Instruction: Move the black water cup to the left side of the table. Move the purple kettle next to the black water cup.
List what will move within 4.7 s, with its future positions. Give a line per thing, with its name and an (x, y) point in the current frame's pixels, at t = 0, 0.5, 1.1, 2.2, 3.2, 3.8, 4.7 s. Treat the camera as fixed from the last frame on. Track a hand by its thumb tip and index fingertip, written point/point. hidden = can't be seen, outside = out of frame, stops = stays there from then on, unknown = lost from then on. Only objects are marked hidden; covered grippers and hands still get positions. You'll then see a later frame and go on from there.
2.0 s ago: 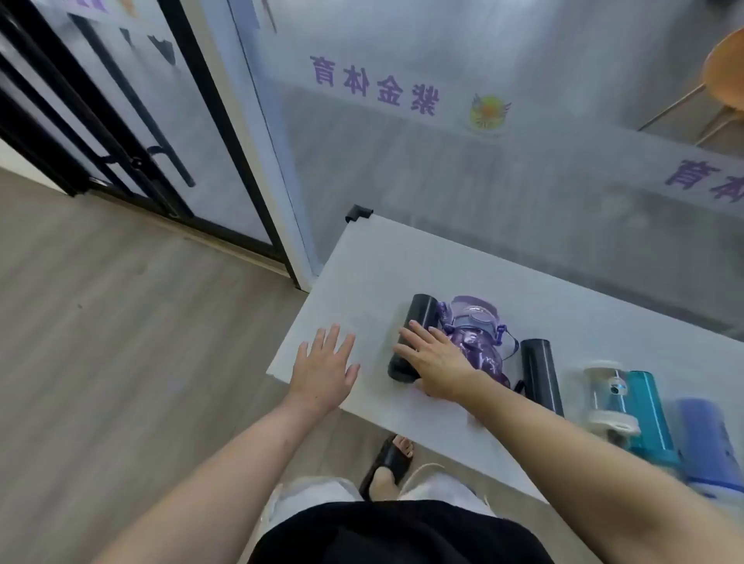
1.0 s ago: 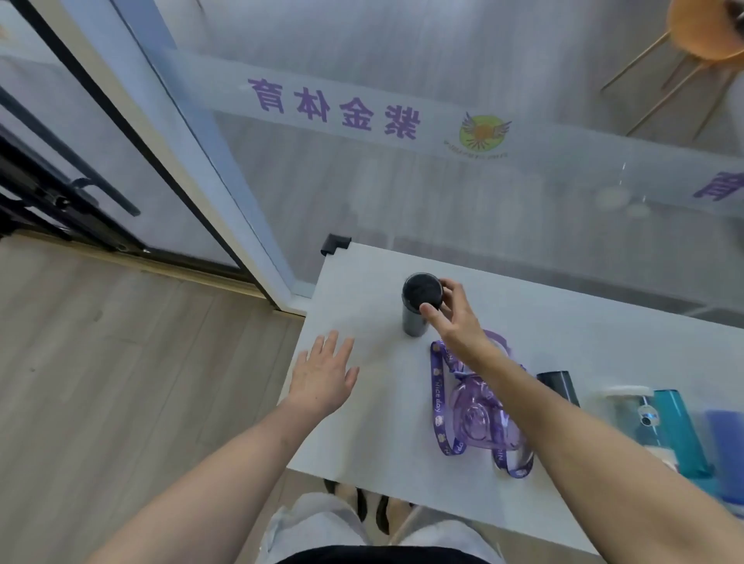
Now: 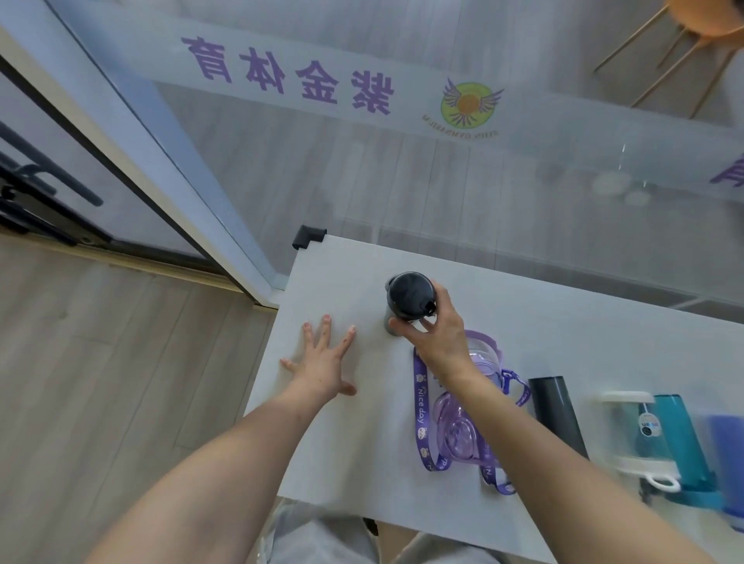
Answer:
black water cup: (408, 302) (393, 251) stops
purple kettle with strap: (466, 412) (466, 412) (466, 412) (466, 412) (503, 349) (523, 367) (497, 375)
left hand: (356, 392)/(352, 326) (355, 390)/(353, 327) (354, 390)/(353, 326) (383, 385)/(387, 340) (400, 376)/(404, 337) (441, 371)/(405, 336) (415, 367)/(402, 339)
right hand: (392, 323)/(417, 284) (384, 270)/(402, 236) (385, 269)/(401, 230) (471, 355)/(498, 327) (481, 331)/(551, 270) (503, 371)/(582, 314) (488, 409)/(516, 341)

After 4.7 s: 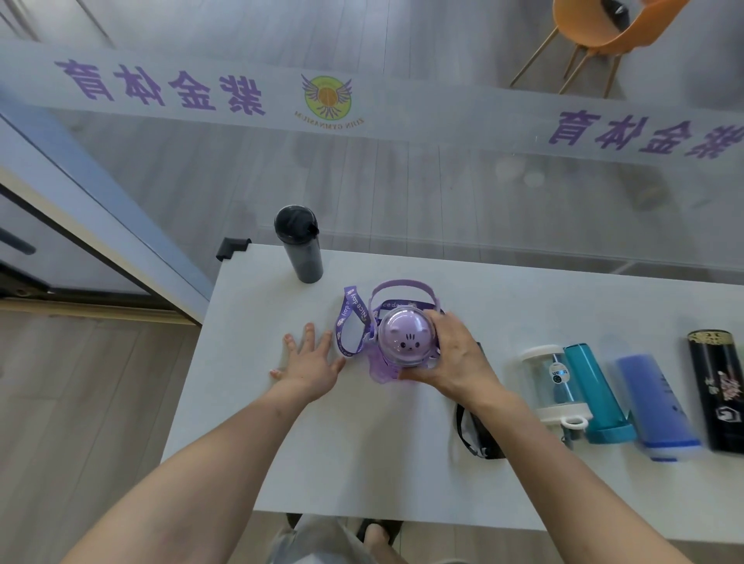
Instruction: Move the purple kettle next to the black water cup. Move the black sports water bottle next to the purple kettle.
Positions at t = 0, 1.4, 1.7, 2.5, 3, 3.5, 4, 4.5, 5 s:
purple kettle with strap: (402, 342) (379, 268) (379, 266) (379, 266) (385, 265) stops
black sports bottle with strap: (482, 428) (482, 428) (482, 428) (482, 428) (482, 428) (482, 428) (476, 366) (502, 301) (486, 266)
left hand: (341, 355)/(329, 331) (346, 384)/(331, 332) (346, 384)/(331, 332) (346, 383)/(331, 331) (371, 391)/(372, 349) (415, 420)/(412, 366) (424, 407)/(413, 363) (440, 397)/(425, 339) (440, 398)/(425, 340)
right hand: (399, 375)/(419, 309) (382, 288)/(396, 232) (384, 286)/(395, 228) (378, 288)/(402, 223) (479, 353)/(472, 334) (500, 409)/(457, 393) (486, 375)/(473, 332) (486, 326)/(494, 297) (470, 289)/(478, 265)

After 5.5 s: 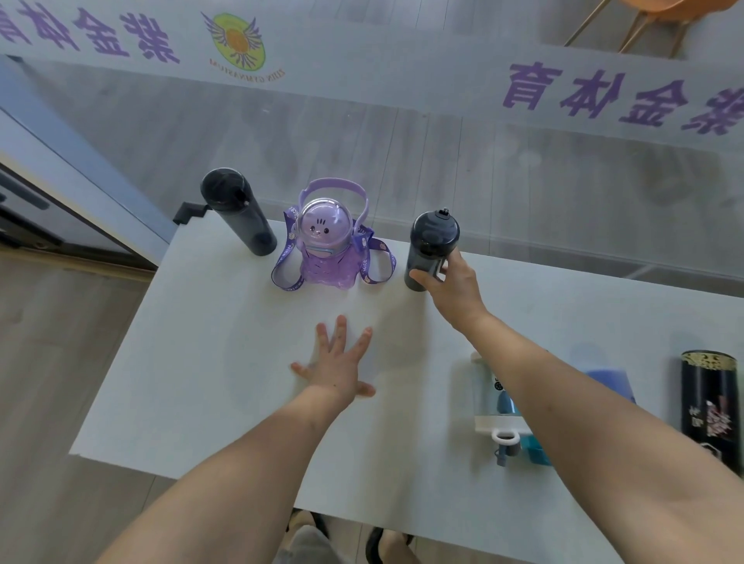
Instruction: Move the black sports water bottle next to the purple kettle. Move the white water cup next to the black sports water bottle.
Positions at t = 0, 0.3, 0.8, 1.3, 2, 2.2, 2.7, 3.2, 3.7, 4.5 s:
white water cup: (498, 402) (498, 402) (498, 402) (498, 402) (517, 374) (523, 339) (526, 334) (523, 297) (510, 272) (509, 271)
left hand: (374, 391)/(368, 327) (374, 391)/(369, 327) (373, 390)/(369, 327) (387, 390)/(390, 344) (422, 406)/(425, 353) (441, 414)/(440, 351) (439, 414)/(439, 350) (451, 407)/(439, 340) stops
right hand: (414, 273)/(431, 252) (415, 273)/(431, 251) (418, 286)/(449, 255) (511, 399)/(512, 375) (518, 350)/(512, 354) (530, 300)/(528, 319) (549, 322)/(550, 301) (515, 312)/(534, 275) (505, 286)/(519, 251) (502, 283)/(517, 250)

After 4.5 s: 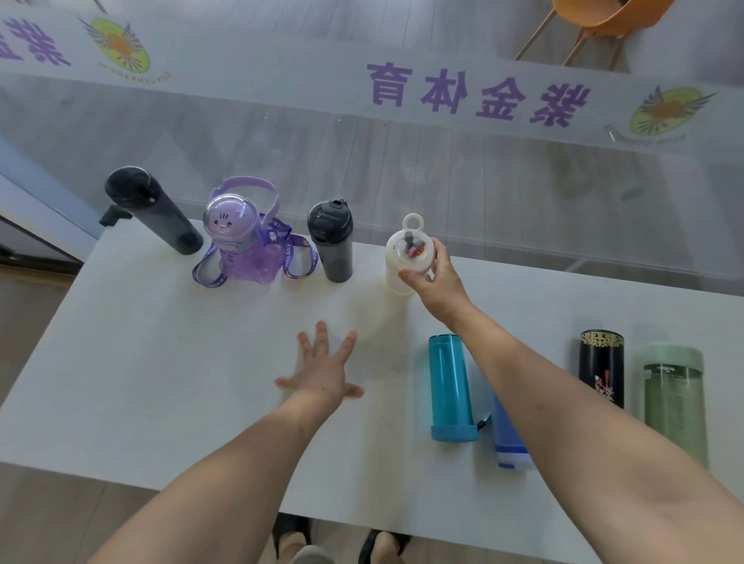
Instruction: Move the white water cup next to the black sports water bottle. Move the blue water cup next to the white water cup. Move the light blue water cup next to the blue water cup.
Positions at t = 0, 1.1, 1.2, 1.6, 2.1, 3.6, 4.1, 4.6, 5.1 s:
teal blue water cup: (451, 388) (446, 378) (444, 366) (482, 309) (488, 309) (486, 268) stops
light blue water cup: (510, 427) (510, 427) (510, 427) (510, 427) (458, 446) (441, 441) (445, 439) (454, 446) (574, 377)
left hand: (360, 393)/(354, 330) (365, 399)/(365, 342) (365, 400)/(365, 342) (389, 391)/(380, 342) (442, 384)/(408, 340) (441, 394)/(407, 350) (430, 384)/(397, 360) (407, 385)/(387, 391) (458, 415)/(454, 378)
right hand: (399, 271)/(417, 240) (441, 428)/(423, 394) (437, 407)/(426, 369) (499, 294)/(488, 294) (480, 315)/(506, 276) (478, 261)/(509, 242) (469, 424)/(471, 404) (461, 477)/(482, 422) (550, 377)/(590, 343)

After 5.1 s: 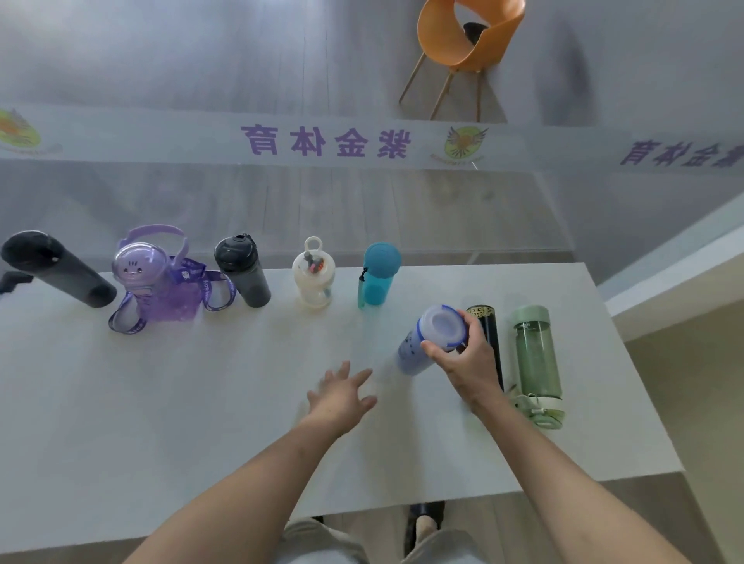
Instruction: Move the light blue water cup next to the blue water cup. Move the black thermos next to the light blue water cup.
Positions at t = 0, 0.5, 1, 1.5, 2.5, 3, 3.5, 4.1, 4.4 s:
light blue water cup: (430, 338) (456, 277) (453, 261) (450, 266) (442, 270) stops
black thermos with gold trim: (488, 351) (488, 351) (488, 351) (488, 351) (491, 360) (485, 354) (512, 303) (508, 270) (509, 268)
left hand: (373, 397)/(368, 368) (418, 392)/(409, 346) (414, 395)/(409, 347) (414, 395)/(410, 347) (419, 393)/(413, 347) (417, 393)/(413, 347) (449, 383)/(439, 332) (458, 388)/(444, 333) (458, 388)/(445, 333)
right hand: (425, 345)/(451, 314) (437, 292)/(451, 259) (439, 275)/(451, 240) (439, 279)/(453, 244) (497, 355)/(469, 349) (500, 365)/(472, 344) (500, 328)/(507, 297) (494, 294)/(508, 277) (496, 290)/(507, 273)

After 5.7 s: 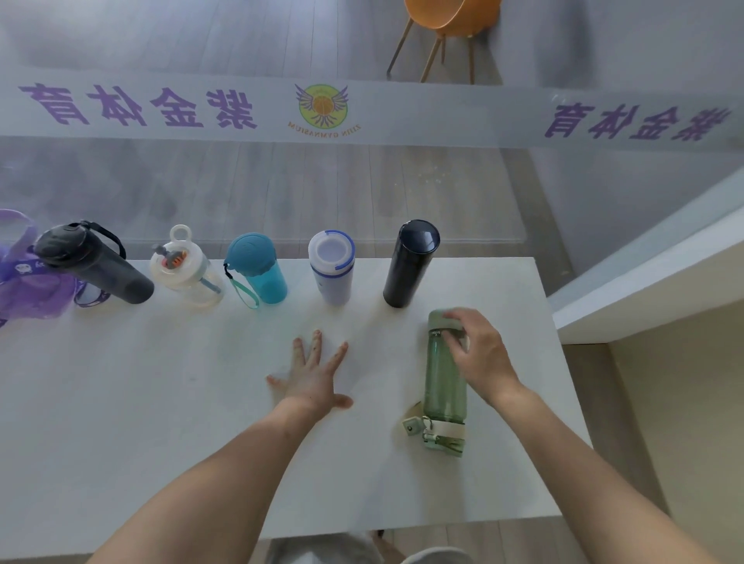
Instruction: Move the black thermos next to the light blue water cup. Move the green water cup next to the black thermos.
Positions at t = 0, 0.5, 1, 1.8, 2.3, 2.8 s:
green water cup: (445, 383) (445, 383) (453, 381) (521, 291) (508, 292) (492, 269)
left hand: (351, 403)/(344, 340) (355, 430)/(363, 366) (365, 422)/(365, 366) (411, 414)/(402, 350) stops
right hand: (449, 334)/(444, 316) (470, 378)/(420, 369) (461, 402)/(437, 359) (496, 313)/(508, 288) (473, 322)/(510, 302) (465, 301)/(490, 279)

